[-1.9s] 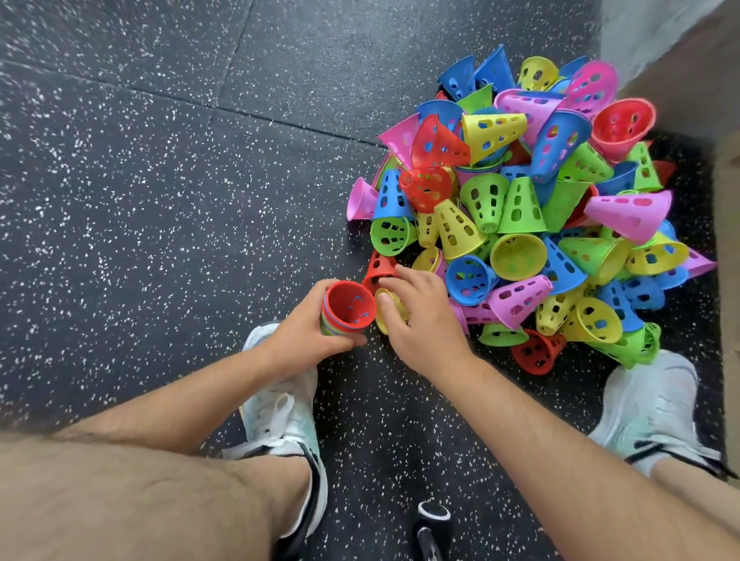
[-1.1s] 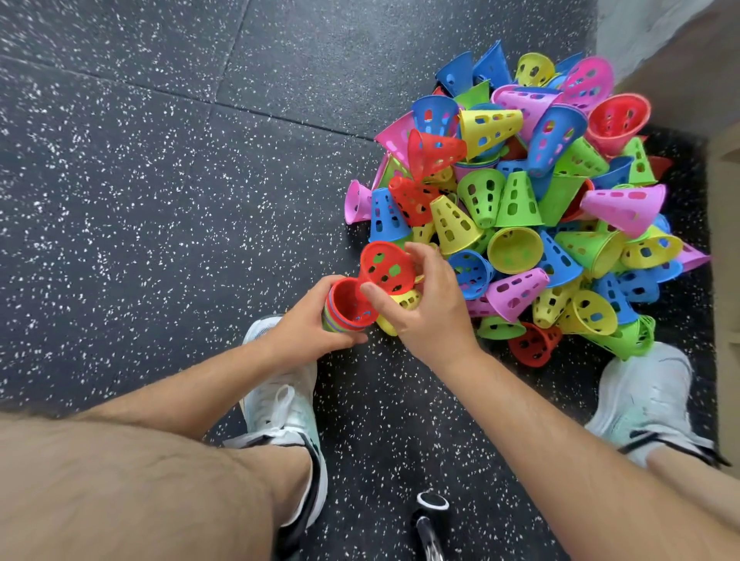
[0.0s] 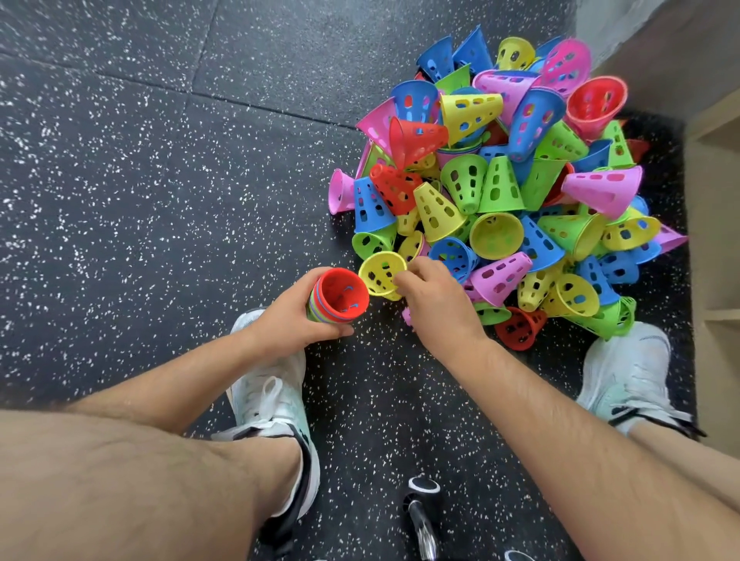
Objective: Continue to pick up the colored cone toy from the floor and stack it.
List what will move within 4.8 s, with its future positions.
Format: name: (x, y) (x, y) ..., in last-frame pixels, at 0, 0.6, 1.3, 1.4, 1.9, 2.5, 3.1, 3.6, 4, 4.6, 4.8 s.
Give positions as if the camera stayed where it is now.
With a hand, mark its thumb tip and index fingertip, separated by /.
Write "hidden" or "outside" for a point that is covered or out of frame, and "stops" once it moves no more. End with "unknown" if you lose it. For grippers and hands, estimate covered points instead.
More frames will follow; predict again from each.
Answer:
stack of nested multicolored cones: (335, 297) (329, 295) (326, 260) (330, 256) (331, 252) (323, 255) (322, 255) (319, 251) (336, 257) (384, 271) (383, 272)
yellow perforated cone: (383, 275) (342, 277) (331, 249) (334, 245) (335, 243) hidden hidden hidden hidden hidden hidden
green perforated cone: (373, 242) (373, 242) (378, 240) (387, 237) (388, 208) (325, 249) (324, 248) (319, 243) hidden hidden hidden
blue perforated cone: (371, 207) (371, 207) (371, 207) (371, 207) (371, 207) (371, 207) (361, 267) (356, 216) (343, 250) (392, 267) (390, 269)
blue perforated cone: (452, 258) (452, 258) (452, 258) (452, 258) (452, 258) (452, 258) (452, 258) (452, 258) (452, 258) (470, 245) (462, 233)
left hand: (350, 333)/(344, 279) (352, 324)/(340, 274) (344, 290)/(329, 239) (345, 286)/(331, 235) (348, 283)/(334, 231) (337, 285)/(324, 232) (337, 286)/(322, 233) (334, 280)/(323, 233) (350, 289)/(337, 237) (394, 306)/(389, 251) (396, 308)/(386, 253)
right hand: (415, 301)/(405, 290) (354, 299)/(352, 285) (371, 255)/(393, 233) (361, 259)/(401, 232) (370, 214)/(408, 192) (363, 247)/(361, 216) (358, 286)/(362, 240) (338, 246)/(373, 192) (375, 258)/(389, 231) (437, 260)/(479, 244) (433, 246)/(484, 214)

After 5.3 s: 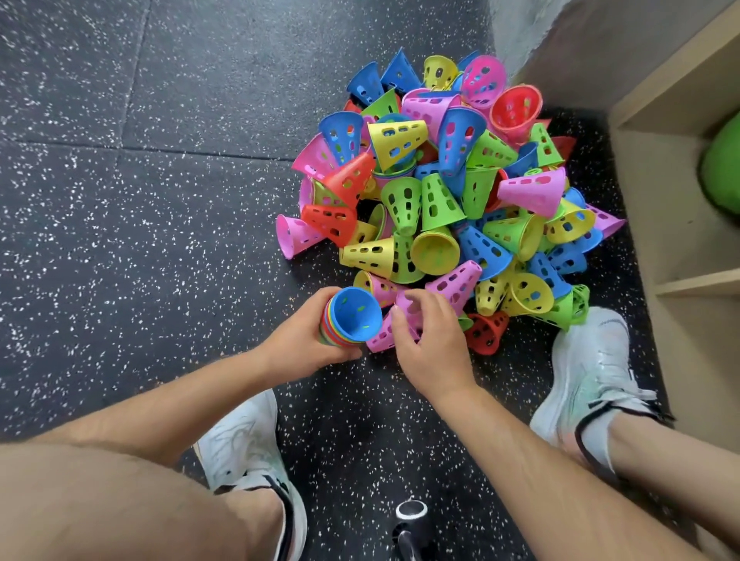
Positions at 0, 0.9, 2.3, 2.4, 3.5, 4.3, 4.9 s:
stack of nested multicolored cones: (348, 318) (342, 324) (346, 326) (345, 323) (317, 307) (339, 280) (350, 273)
pink perforated cone: (386, 330) (400, 295) (355, 319) (352, 317) hidden hidden hidden
yellow cone nested in a pink cone: (375, 287) (375, 287) (410, 310) (418, 299) (326, 299) hidden hidden
yellow perforated cone: (370, 257) (370, 257) (370, 257) (370, 257) (365, 289) (339, 269) (359, 264)
left hand: (362, 354)/(353, 299) (352, 361)/(348, 308) (353, 366)/(352, 307) (356, 364)/(350, 305) (328, 344)/(320, 290) (358, 312)/(343, 256) (368, 304)/(356, 239)
right hand: (394, 309)/(403, 296) (415, 308)/(410, 307) (391, 329)/(425, 299) (398, 315)/(432, 291) (372, 300)/(369, 291) (357, 294)/(367, 273) (402, 268)/(406, 245)

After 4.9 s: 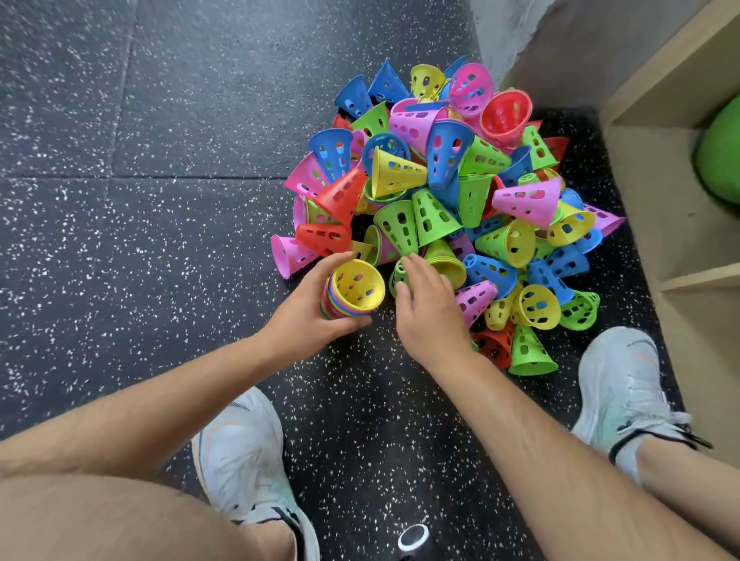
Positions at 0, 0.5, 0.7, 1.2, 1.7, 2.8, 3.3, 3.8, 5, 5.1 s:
stack of nested multicolored cones: (349, 291) (342, 289) (342, 291) (340, 288) (342, 286) (351, 291) (361, 302) (384, 323) (358, 308) (357, 308)
green perforated cone: (400, 278) (379, 304) (370, 310) (397, 257) (349, 278) (360, 284) hidden hidden hidden hidden
yellow cone nested in a green cone: (445, 265) (445, 265) (445, 265) (445, 265) (445, 265) (419, 255) (379, 298) (413, 321) hidden hidden
pink perforated cone: (434, 313) (434, 313) hidden hidden hidden hidden (429, 327) (436, 320) (372, 299) (372, 298)
green perforated cone: (398, 224) (398, 224) (398, 224) (398, 224) (398, 224) (398, 224) (398, 224) (398, 224) (407, 305) (406, 304)
left hand: (369, 323)/(353, 257) (361, 319)/(343, 254) (359, 322)/(343, 255) (359, 317)/(341, 251) (362, 317)/(343, 247) (367, 325)/(353, 257) (372, 337)/(367, 264) (395, 360)/(393, 283) (374, 343)/(365, 273) (373, 342)/(366, 273)
right hand: (401, 284)/(405, 259) (383, 310)/(392, 274) (382, 310)/(386, 299) (421, 272)/(417, 264) (375, 301)/(370, 282) (402, 269)/(447, 243) (413, 319)/(427, 295) (424, 335)/(435, 328) (408, 322)/(398, 315) (411, 323)/(401, 306)

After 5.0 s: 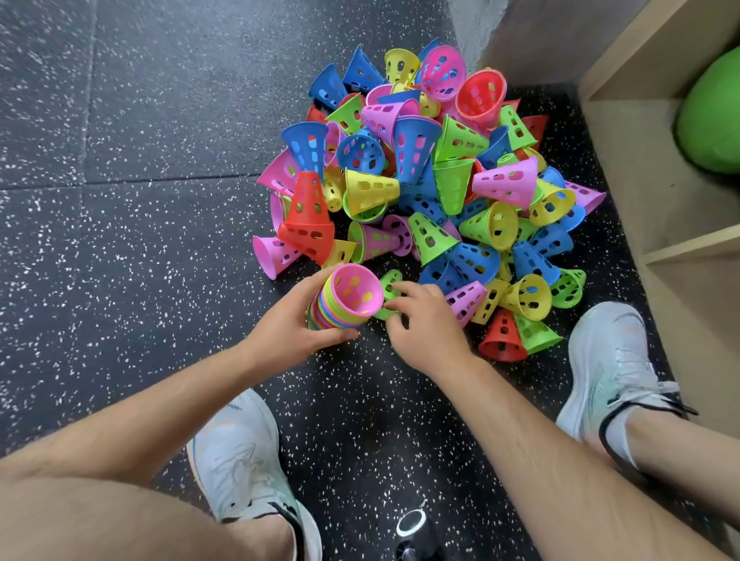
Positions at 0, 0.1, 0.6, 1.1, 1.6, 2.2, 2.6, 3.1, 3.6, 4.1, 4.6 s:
stack of nested multicolored cones: (342, 301) (342, 300) (337, 298) (268, 285) (195, 275) (212, 257) (216, 265) (225, 265) (228, 264) (228, 264) (244, 262)
green perforated cone: (390, 294) (389, 293) (400, 249) (273, 271) (194, 259) (207, 244) hidden hidden hidden hidden hidden
pink perforated cone: (274, 256) (274, 256) (274, 256) (274, 256) (265, 249) (235, 212) (231, 244) (239, 247) (240, 244) hidden hidden
red perforated cone: (308, 239) (308, 239) (308, 239) (308, 239) (308, 239) (308, 239) (308, 239) (287, 268) (261, 204) (239, 239) (260, 245)
yellow perforated cone: (340, 253) (340, 253) (340, 253) (340, 253) (340, 253) (340, 253) (340, 253) (340, 253) (333, 255) (325, 256) (318, 257)
left hand: (361, 335)/(348, 265) (359, 333)/(348, 265) (355, 331)/(344, 266) (290, 317)/(268, 261) (225, 300)/(188, 255) (238, 288)/(208, 240) (237, 254)/(208, 214) (243, 257)/(221, 219) (249, 256)/(226, 216) (245, 256)/(228, 220) (260, 260)/(250, 221)
right hand: (395, 311)/(385, 305) (398, 312)/(388, 296) (385, 254)/(417, 236) (306, 259)/(300, 243) (287, 257)/(267, 255) (256, 211)/(249, 205) (256, 250)/(246, 234) (284, 268)/(292, 283) (272, 219)/(268, 209) (254, 254)/(242, 239) (297, 257)/(336, 226)

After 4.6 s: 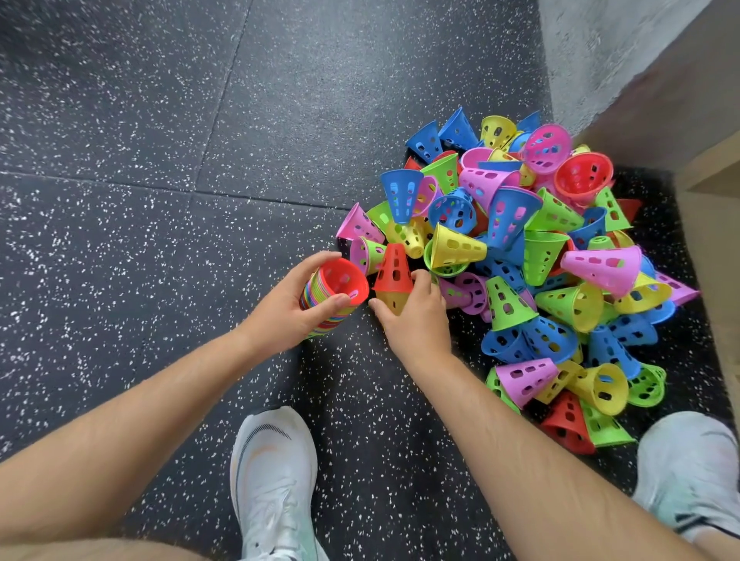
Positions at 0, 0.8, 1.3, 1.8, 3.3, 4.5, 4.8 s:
yellow perforated cone: (393, 302) (395, 282) (338, 279) (334, 280) hidden hidden hidden
red perforated cone: (393, 270) (393, 270) (393, 270) (388, 275) (334, 281) stops
left hand: (348, 299)/(343, 259) (348, 300)/(342, 258) (339, 301)/(327, 245) (332, 299)/(330, 258) (336, 311)/(328, 257) (346, 312)/(338, 256) (342, 310)/(334, 255)
right hand: (375, 299)/(415, 274) (388, 274)/(409, 249) (338, 292)/(353, 262) (380, 302)/(375, 295) (328, 288)/(348, 261) (381, 260)/(407, 244) (381, 266)/(389, 239)

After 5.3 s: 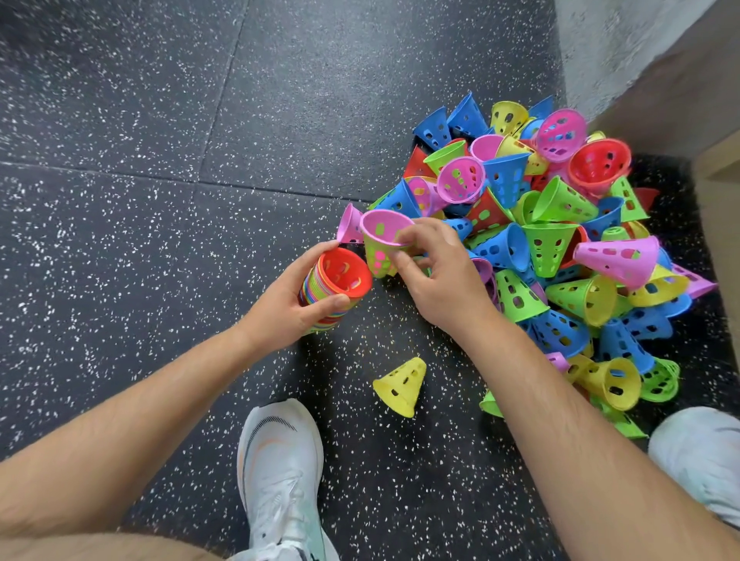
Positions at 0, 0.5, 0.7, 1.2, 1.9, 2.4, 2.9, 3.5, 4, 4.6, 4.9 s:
stack of nested multicolored cones: (332, 287) (337, 288) (336, 291) (369, 333) (364, 354) (329, 373) (327, 386) (323, 378) (379, 317) (388, 323) (389, 320)
pink cone nested in a green cone: (385, 239) (353, 271) (351, 281) (390, 334) (392, 361) hidden hidden hidden hidden hidden hidden
yellow perforated cone: (401, 386) (401, 386) (401, 386) (452, 388) (435, 372) (399, 360) (406, 395) (363, 380) (402, 296) (409, 305) (404, 298)
left hand: (347, 302)/(341, 246) (355, 306)/(343, 246) (351, 314)/(339, 249) (382, 347)/(393, 299) (383, 366)/(397, 324) (325, 339)/(334, 317) (325, 346)/(326, 348) (310, 419)/(324, 345) (380, 368)/(374, 299) (406, 326)/(405, 292) (399, 317)/(394, 295)
right hand: (395, 253)/(393, 243) (357, 295)/(372, 253) (357, 306)/(367, 261) (428, 382)/(437, 365) (414, 403)/(446, 351) (386, 376)/(410, 336) (407, 420)/(424, 386) (344, 406)/(368, 357) (383, 311)/(412, 276) (417, 303)/(423, 281) (447, 332)/(446, 325)

